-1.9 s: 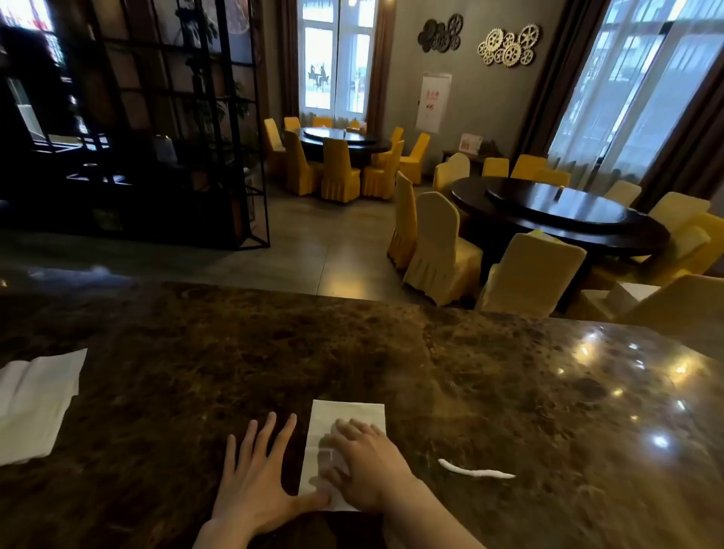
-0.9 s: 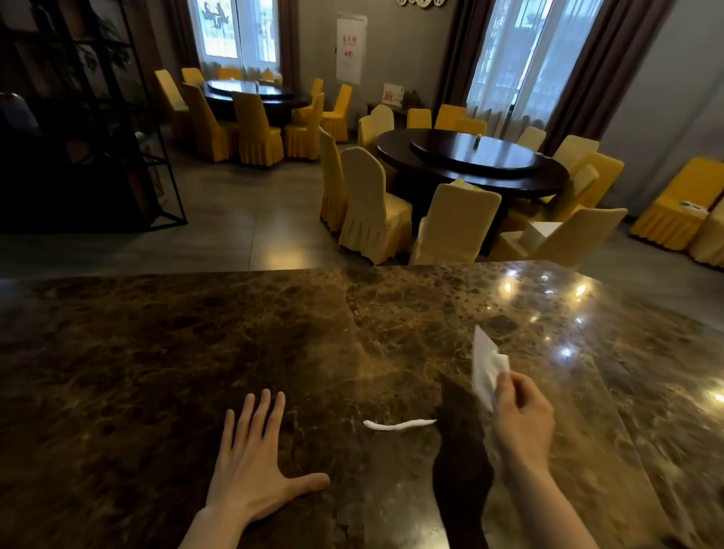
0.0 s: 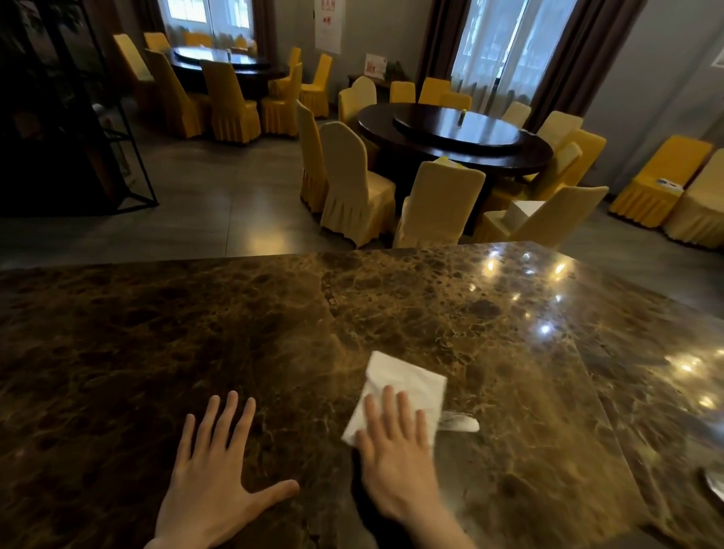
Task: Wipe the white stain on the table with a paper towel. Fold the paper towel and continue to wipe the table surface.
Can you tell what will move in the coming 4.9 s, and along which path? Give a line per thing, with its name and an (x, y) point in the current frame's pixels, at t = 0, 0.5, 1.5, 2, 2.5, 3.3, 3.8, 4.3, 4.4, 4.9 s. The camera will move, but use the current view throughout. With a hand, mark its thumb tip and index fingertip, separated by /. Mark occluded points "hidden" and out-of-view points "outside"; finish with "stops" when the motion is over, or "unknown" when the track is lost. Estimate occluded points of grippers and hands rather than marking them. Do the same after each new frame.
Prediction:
white paper towel: (396, 402) (416, 401) (440, 389) (408, 409) (364, 410) (480, 400) (375, 411) (474, 396) (480, 405) (462, 408)
right hand: (360, 426)/(372, 387) (377, 430)/(386, 389) (421, 400)/(424, 370) (391, 431)/(405, 390) (349, 439)/(350, 399) (466, 418)/(472, 386) (395, 413)/(382, 401) (480, 416)/(464, 402) (459, 421)/(445, 416) (462, 435)/(461, 407)

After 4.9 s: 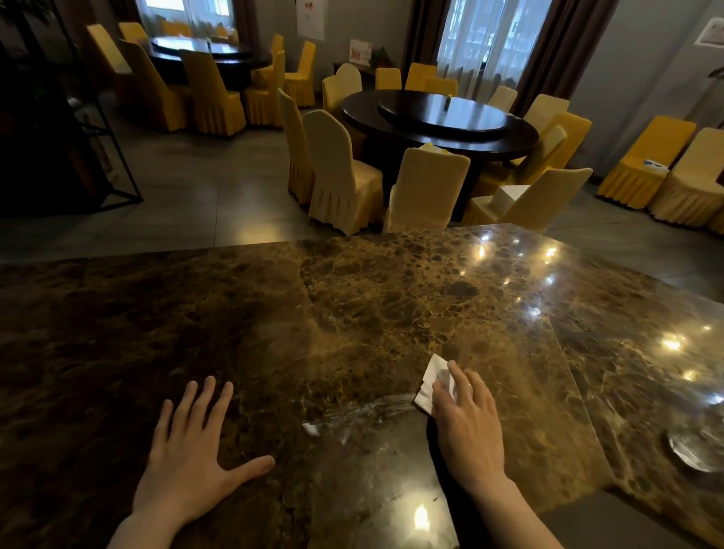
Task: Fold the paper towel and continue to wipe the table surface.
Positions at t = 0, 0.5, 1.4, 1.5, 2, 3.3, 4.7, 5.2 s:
white paper towel: (438, 385) (431, 391) (457, 392) (441, 390) (451, 386) (442, 389) (373, 390) (346, 397)
left hand: (270, 455)/(222, 377) (272, 455)/(223, 380) (300, 444)/(257, 374) (294, 446)/(249, 378) (286, 450)/(242, 382) (287, 452)/(243, 383) (293, 472)/(240, 383) (293, 472)/(241, 386)
right hand: (438, 410)/(438, 384) (423, 420)/(415, 403) (475, 421)/(459, 403) (459, 416)/(442, 404) (471, 434)/(445, 404) (442, 414)/(435, 413) (381, 405)/(367, 403) (361, 413)/(348, 405)

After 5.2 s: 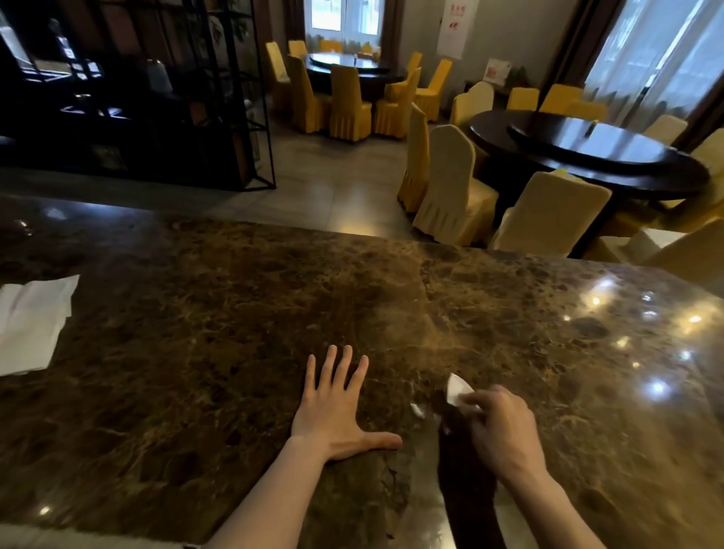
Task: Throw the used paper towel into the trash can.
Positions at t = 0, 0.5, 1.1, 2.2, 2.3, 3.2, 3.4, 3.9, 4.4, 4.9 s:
white paper towel: (459, 392) (463, 392) (422, 417) (492, 395) (540, 391) (439, 385) (472, 362) (543, 392) (494, 457) outside
left hand: (402, 440)/(364, 353) (402, 439)/(364, 352) (402, 437)/(364, 351) (402, 435)/(365, 351) (403, 436)/(365, 351) (402, 435)/(364, 351) (403, 434)/(365, 350) (405, 434)/(362, 347) (404, 437)/(365, 353) (397, 447)/(359, 370)
right hand: (472, 411)/(459, 399) (469, 417)/(462, 410) (424, 450)/(417, 438) (499, 419)/(488, 414) (550, 414)/(537, 406) (442, 401)/(438, 397) (475, 378)/(467, 370) (549, 407)/(536, 400) (508, 470)/(494, 464) outside

